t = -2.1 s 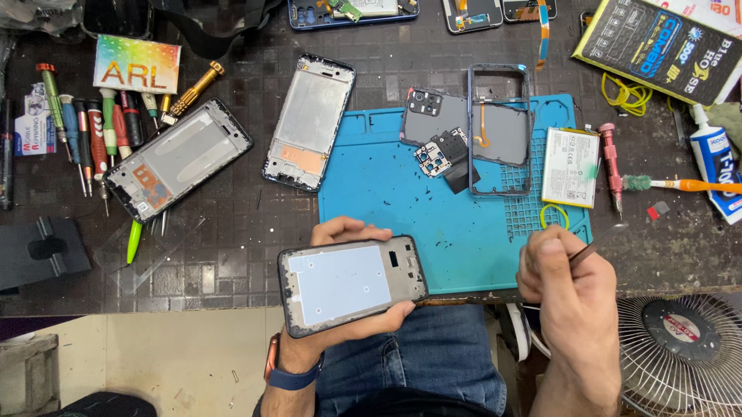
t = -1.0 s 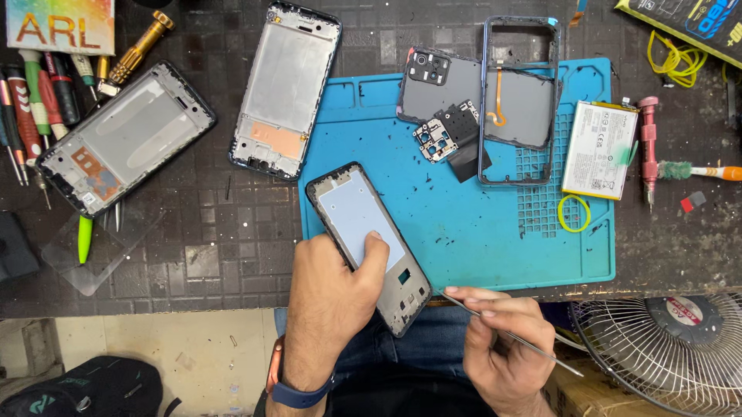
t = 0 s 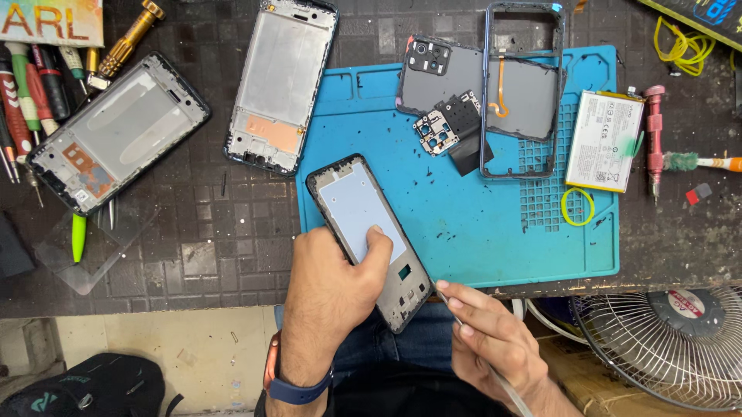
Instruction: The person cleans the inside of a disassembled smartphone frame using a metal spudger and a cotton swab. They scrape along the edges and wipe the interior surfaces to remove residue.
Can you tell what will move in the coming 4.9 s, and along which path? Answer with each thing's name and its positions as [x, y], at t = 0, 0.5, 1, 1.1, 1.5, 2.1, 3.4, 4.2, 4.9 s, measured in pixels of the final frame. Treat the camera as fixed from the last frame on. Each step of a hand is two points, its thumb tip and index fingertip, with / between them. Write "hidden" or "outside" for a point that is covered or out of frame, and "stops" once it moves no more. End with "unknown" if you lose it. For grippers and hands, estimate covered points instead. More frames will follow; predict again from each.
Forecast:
phone frame with pale blue panel: [369, 242] [373, 244] [373, 247] [372, 246] [371, 244] [370, 245] [368, 241] [371, 240] [389, 282]
metal spudger: [487, 359] [497, 351] [500, 351] [499, 352] [488, 355] [477, 347] [461, 325] [439, 249] [461, 273]
left hand: [378, 231]/[375, 255] [383, 232]/[377, 254] [382, 233]/[378, 255] [383, 232]/[377, 257] [382, 233]/[377, 257] [382, 232]/[378, 256] [380, 226]/[373, 253] [380, 232]/[373, 257] [388, 264]/[374, 288]
right hand: [453, 313]/[469, 321] [463, 321]/[481, 319] [463, 321]/[489, 317] [461, 322]/[486, 318] [454, 318]/[478, 321] [450, 311]/[476, 319] [430, 283]/[446, 298] [410, 227]/[423, 233] [434, 248]/[448, 257]

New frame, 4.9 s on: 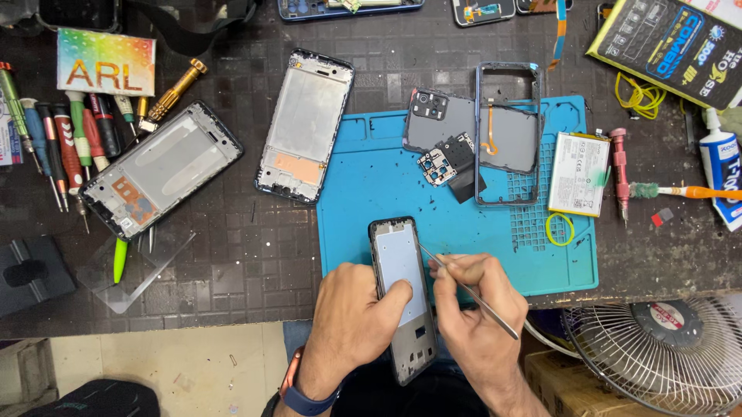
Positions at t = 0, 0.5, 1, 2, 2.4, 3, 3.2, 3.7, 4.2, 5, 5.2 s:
metal spudger: [468, 291] [463, 288] [462, 292] [461, 277] [441, 246] [419, 218] [498, 177] [503, 260] [452, 288] [449, 278] [442, 279]
right hand: [442, 269]/[456, 277] [437, 260]/[450, 272] [433, 257]/[448, 267] [430, 248]/[444, 256] [425, 240]/[433, 222] [424, 222]/[436, 218] [494, 185]/[493, 189] [491, 249]/[489, 246] [434, 268]/[451, 280] [429, 256]/[446, 274] [426, 259]/[439, 278]

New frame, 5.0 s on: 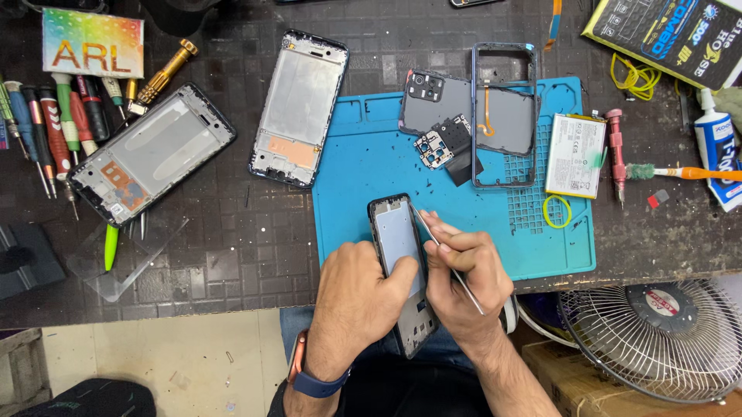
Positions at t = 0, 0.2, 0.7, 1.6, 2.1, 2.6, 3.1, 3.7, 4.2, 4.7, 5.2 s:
metal spudger: [446, 259] [440, 261] [435, 267] [439, 261] [500, 252] [428, 187] [414, 192] [495, 147] [499, 180] [478, 255] [468, 257]
right hand: [426, 239]/[443, 255] [424, 242]/[437, 260] [428, 257]/[427, 257] [427, 244]/[430, 248] [466, 228]/[482, 232] [412, 198]/[423, 193] [414, 201]/[428, 198] [488, 165]/[487, 174] [490, 191]/[482, 196] [453, 239]/[470, 238] [445, 237]/[464, 242]

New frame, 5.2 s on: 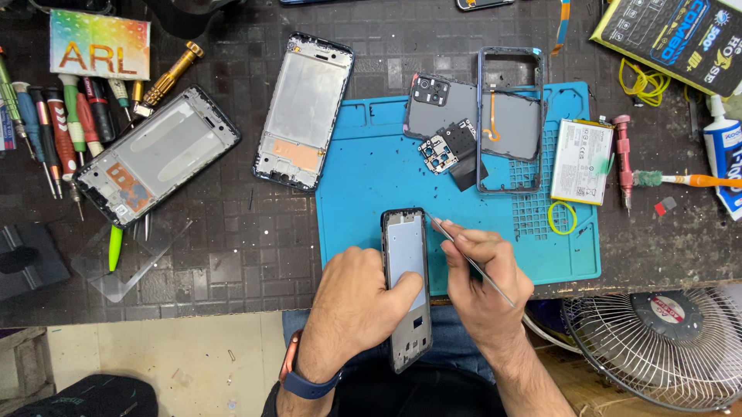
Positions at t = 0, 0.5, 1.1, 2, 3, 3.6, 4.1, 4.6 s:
phone frame with pale blue panel: [407, 288] [407, 287] [406, 287] [405, 288] [404, 290] [389, 322] [387, 297] [381, 268]
metal spudger: [471, 261] [461, 267] [465, 263] [431, 205] [438, 203] [448, 240] [493, 237] [526, 273]
left hand: [411, 275]/[384, 298] [411, 274]/[385, 296] [410, 273]/[381, 296] [410, 276]/[386, 292] [408, 281]/[379, 298] [389, 316]/[353, 322] [426, 351]/[348, 253] [415, 286]/[385, 232]
right hand: [448, 241]/[467, 246] [441, 241]/[454, 247] [443, 238]/[453, 246] [427, 216]/[436, 205] [427, 218]/[434, 209] [437, 252]/[432, 253] [480, 257]/[473, 272] [501, 264]/[507, 257]

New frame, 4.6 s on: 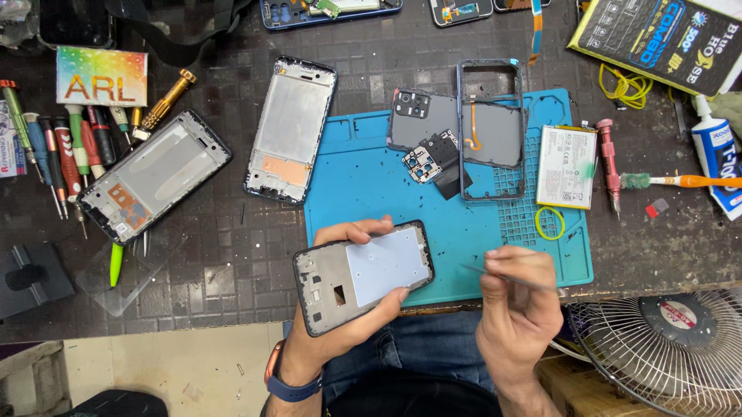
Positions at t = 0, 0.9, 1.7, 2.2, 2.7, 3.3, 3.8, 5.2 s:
metal spudger: [510, 279] [480, 293] [458, 290] [455, 285] [448, 300] [440, 294] [444, 292] [424, 224]
left hand: [398, 295]/[367, 241] [398, 291]/[363, 240] [395, 292]/[361, 244] [394, 288]/[358, 243] [396, 292]/[360, 246] [398, 295]/[360, 248] [402, 299]/[361, 252] [409, 309]/[363, 261]
right hand: [486, 270]/[491, 263] [453, 270]/[469, 273] [439, 261]/[453, 274] [440, 258]/[453, 271] [432, 271]/[444, 287] [428, 266]/[436, 276] [426, 264]/[437, 275] [420, 228]/[432, 228]

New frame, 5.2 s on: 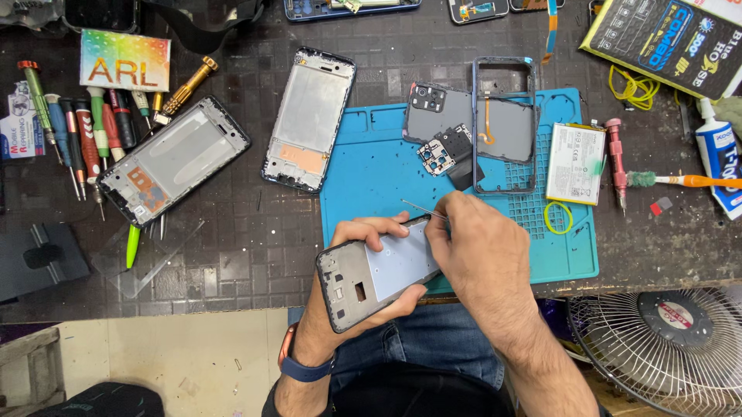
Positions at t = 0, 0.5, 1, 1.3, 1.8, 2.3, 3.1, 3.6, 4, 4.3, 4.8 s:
phone frame with pale blue panel: [383, 272] [381, 271] [379, 273] [378, 277] [380, 276] [378, 274] [382, 278] [377, 244] [405, 240] [378, 251] [381, 281]
metal spudger: [438, 215] [509, 198] [472, 232] [456, 222] [459, 215] [517, 191] [517, 259] [513, 220] [497, 251] [505, 266] [496, 277]
left hand: [424, 295]/[381, 247] [420, 292]/[381, 244] [419, 294]/[379, 247] [417, 299]/[377, 251] [419, 300]/[379, 249] [415, 301]/[378, 246] [421, 302]/[385, 250] [409, 257]/[376, 212] [361, 256]/[365, 243] [392, 256]/[377, 224] [423, 303]/[384, 247]
right hand: [434, 219]/[445, 219] [491, 209]/[489, 214] [445, 239]/[453, 222] [443, 234]/[453, 233] [452, 224]/[464, 231] [504, 196]/[497, 218] [487, 257]/[502, 245] [496, 220]/[506, 207] [491, 221]/[501, 213] [489, 234]/[500, 227] [475, 266]/[489, 261]

